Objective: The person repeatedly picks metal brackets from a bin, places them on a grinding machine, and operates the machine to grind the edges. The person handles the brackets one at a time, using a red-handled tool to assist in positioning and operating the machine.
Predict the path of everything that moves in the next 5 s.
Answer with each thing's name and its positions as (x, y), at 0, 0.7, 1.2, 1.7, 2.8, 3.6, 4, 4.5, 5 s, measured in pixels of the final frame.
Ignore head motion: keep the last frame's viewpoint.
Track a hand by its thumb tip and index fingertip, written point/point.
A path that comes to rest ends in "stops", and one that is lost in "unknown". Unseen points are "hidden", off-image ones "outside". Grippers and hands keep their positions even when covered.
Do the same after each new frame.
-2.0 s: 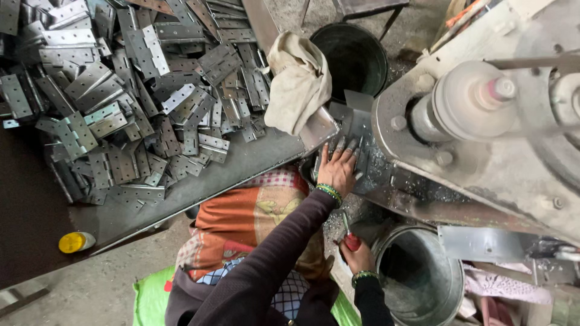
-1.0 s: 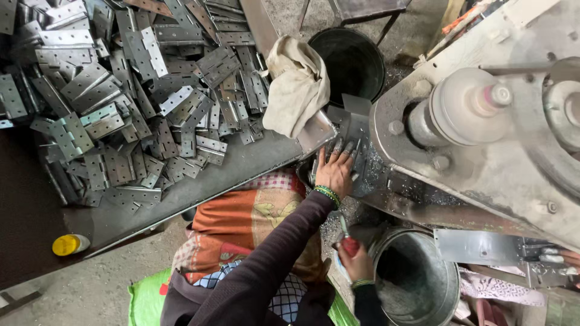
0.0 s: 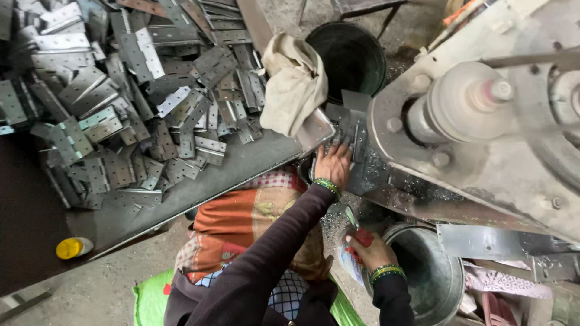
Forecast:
red-handled crank: (362, 239) (360, 240) (360, 240) (360, 238) (349, 242) (356, 241) (349, 242) stops
metal hinge bracket: (345, 143) (350, 135) (349, 133) (347, 189) (346, 160) (346, 156) (348, 153) (347, 146) (349, 138)
left hand: (350, 163)/(351, 144) (345, 156)/(353, 139) (357, 155)/(352, 138) (341, 190)/(349, 186) (350, 179)/(348, 159) (343, 178)/(346, 160) (348, 179)/(348, 163) (345, 169)/(348, 150) (350, 165)/(353, 145)
right hand: (351, 242)/(365, 243) (347, 244)/(357, 245) (346, 243)/(359, 244) (348, 240)/(357, 238) (334, 240)/(349, 235) (345, 243)/(347, 242) (334, 239)/(346, 236) (335, 240)/(343, 238) (342, 243)/(351, 240)

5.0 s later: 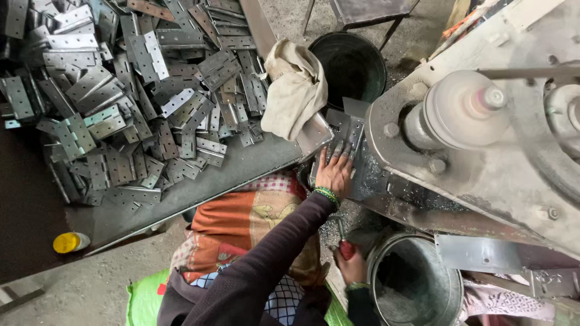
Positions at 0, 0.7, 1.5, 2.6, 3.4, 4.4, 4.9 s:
metal hinge bracket: (347, 142) (331, 158) (193, 149) (207, 158) stops
metal hinge bracket: (210, 151) (210, 151) hidden (231, 164) (302, 171) (341, 167) (339, 168)
left hand: (349, 171)/(352, 151) (346, 186)/(348, 165) (233, 157)/(212, 138) (232, 162)/(225, 149) (287, 190)/(304, 174) (348, 187)/(345, 167) (342, 190)/(344, 172)
right hand: (339, 249)/(349, 247) (342, 249)/(351, 251) (339, 245)/(342, 247) (337, 247)/(341, 250) (334, 247)/(341, 260) (337, 249)/(343, 250) (333, 246)/(347, 241)

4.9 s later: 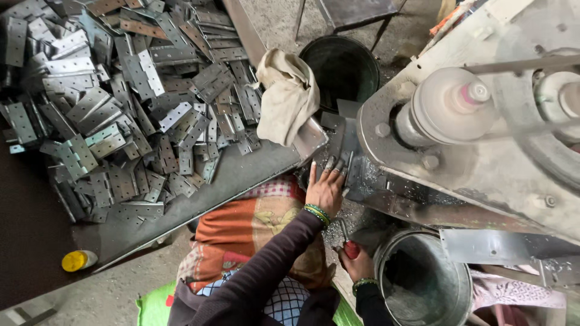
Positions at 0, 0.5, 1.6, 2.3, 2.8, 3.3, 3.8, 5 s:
red-handled crank: (351, 250) (352, 251) (352, 251) (350, 251) (361, 246) (360, 245) (364, 244) (359, 248)
metal hinge bracket: (338, 170) (341, 161) (344, 143) (343, 141) (344, 183) (352, 173) (343, 174) (341, 171)
left hand: (343, 192)/(343, 174) (342, 178)/(345, 164) (344, 156)/(348, 144) (345, 156)/(352, 143) (343, 203)/(342, 179) (348, 183)/(350, 178) (350, 194)/(342, 170) (341, 195)/(341, 175)
right hand: (338, 248)/(351, 243) (338, 249)/(350, 242) (341, 249)/(350, 247) (335, 249)/(347, 244) (346, 248)/(354, 248) (348, 247)/(358, 245) (351, 244)/(364, 243) (346, 250)/(356, 251)

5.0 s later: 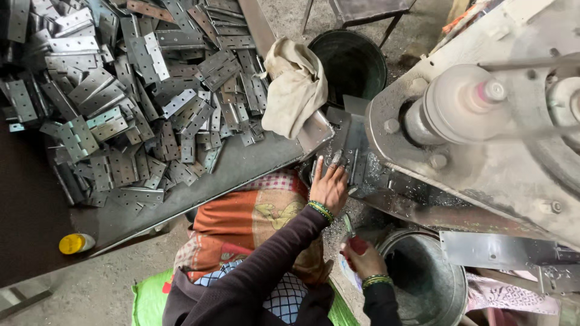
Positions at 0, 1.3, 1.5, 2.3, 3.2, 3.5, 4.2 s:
metal hinge bracket: (344, 168) (346, 170) (344, 168) (342, 167) (347, 151) stops
left hand: (343, 191)/(344, 171) (340, 191)/(344, 174) (340, 191)/(344, 172) (340, 192)/(343, 171) (345, 176)/(351, 155) (343, 177)/(346, 161) (340, 182)/(348, 160)

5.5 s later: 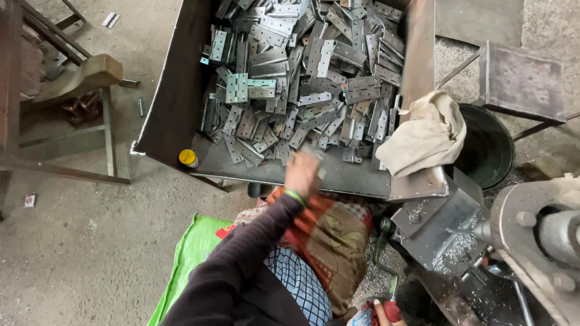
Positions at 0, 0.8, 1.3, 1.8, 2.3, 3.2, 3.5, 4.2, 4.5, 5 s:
red-handled crank: (391, 312) hidden hidden hidden (380, 309) (380, 312) (384, 313) (379, 309) (393, 314) (384, 313)
metal hinge bracket: (314, 156) hidden hidden (290, 152) stops
metal hinge bracket: (322, 119) hidden hidden (350, 161) (417, 238) (423, 229) (430, 224) (433, 223) (433, 221) (442, 213)
left hand: (317, 170)/(321, 154) (311, 139)/(309, 138) (312, 156)/(306, 156) (339, 164)/(344, 159) (411, 248)/(410, 226) (411, 246)/(425, 233) (418, 240)/(434, 226) (413, 241)/(426, 229) (418, 236)/(430, 227) (424, 228)/(442, 217)

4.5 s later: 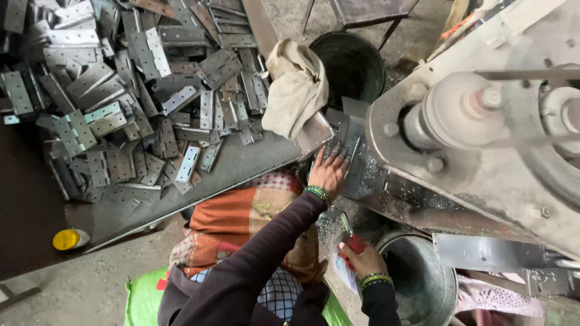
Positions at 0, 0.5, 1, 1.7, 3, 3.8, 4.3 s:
metal hinge bracket: (344, 155) (347, 145) (347, 139) (351, 192) (341, 166) stops
left hand: (340, 173)/(346, 160) (341, 164)/(350, 147) (346, 159)/(353, 141) (346, 192)/(359, 190) (346, 188)/(344, 166) (343, 194)/(345, 169) (339, 188)/(342, 172)
right hand: (343, 247)/(349, 247) (337, 247)/(344, 246) (331, 243)/(340, 241) (340, 247)/(349, 248) (340, 247)/(351, 247) (347, 241)/(365, 239) (341, 246)/(348, 245)

